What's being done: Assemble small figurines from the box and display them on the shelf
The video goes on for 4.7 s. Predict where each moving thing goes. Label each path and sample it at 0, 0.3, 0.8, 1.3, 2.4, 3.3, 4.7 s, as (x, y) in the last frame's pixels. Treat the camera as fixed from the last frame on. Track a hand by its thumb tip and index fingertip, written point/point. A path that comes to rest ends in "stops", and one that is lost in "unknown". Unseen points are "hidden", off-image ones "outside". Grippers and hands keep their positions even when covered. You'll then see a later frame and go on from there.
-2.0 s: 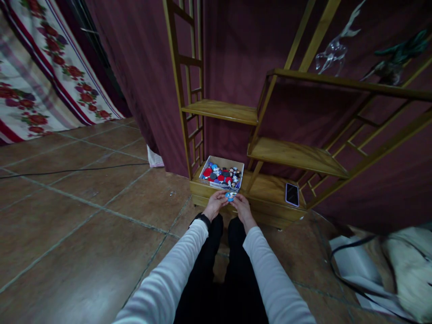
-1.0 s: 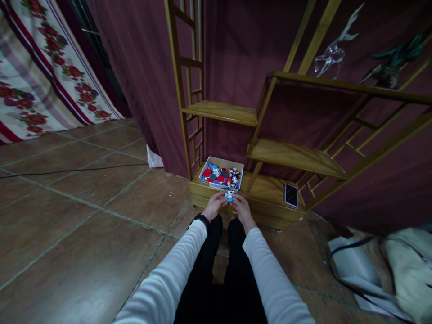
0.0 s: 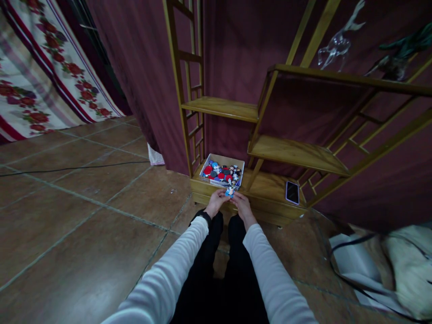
small figurine with blue base: (229, 193) (229, 194) (231, 194) (235, 194) (239, 196) (234, 193) (233, 191)

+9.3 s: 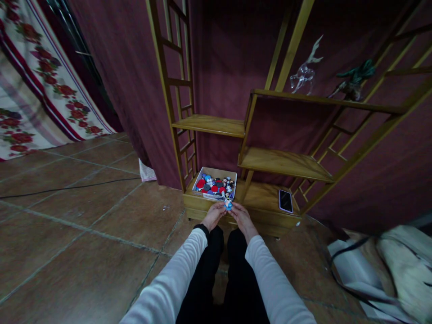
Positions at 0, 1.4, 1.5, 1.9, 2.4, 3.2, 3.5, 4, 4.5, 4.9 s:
small figurine with blue base: (228, 205) (228, 204) (228, 204) (227, 203) (228, 203) (230, 206) (232, 207) (235, 208) stops
left hand: (228, 208)/(227, 205) (230, 209)/(227, 204) (230, 209)/(227, 204) (232, 209)/(228, 203) (232, 209)/(229, 204) (231, 212)/(231, 206) (231, 213)/(234, 204) (229, 213)/(236, 205) (230, 215)/(238, 208) (230, 215)/(238, 208)
right hand: (232, 208)/(232, 204) (230, 208)/(231, 203) (231, 208)/(232, 203) (230, 207)/(230, 205) (232, 207)/(231, 205) (231, 209)/(232, 205) (233, 209)/(233, 205) (235, 212)/(235, 204) stops

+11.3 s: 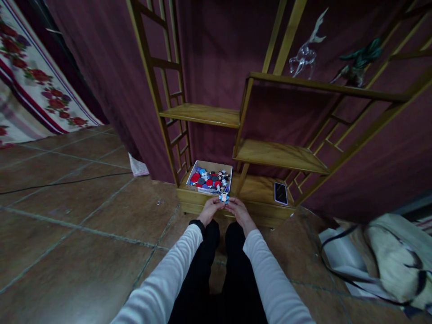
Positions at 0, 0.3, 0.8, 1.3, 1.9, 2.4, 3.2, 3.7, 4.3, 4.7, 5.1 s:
small figurine with blue base: (223, 198) (223, 198) (226, 201) (229, 203) (233, 203) (235, 204) (225, 198) stops

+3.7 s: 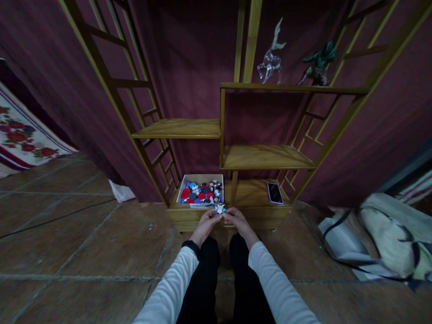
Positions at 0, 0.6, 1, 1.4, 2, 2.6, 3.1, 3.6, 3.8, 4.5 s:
small figurine with blue base: (220, 209) (220, 211) (219, 210) (220, 212) (223, 214) (229, 206) (235, 156) (229, 160) stops
right hand: (225, 215)/(226, 214) (224, 215)/(226, 215) (224, 214)/(225, 213) (222, 214)/(224, 210) (222, 215)/(223, 210) (229, 206)/(229, 201) (234, 156)/(234, 152) (230, 161)/(229, 157) (230, 161)/(230, 157) (244, 157)/(237, 152)

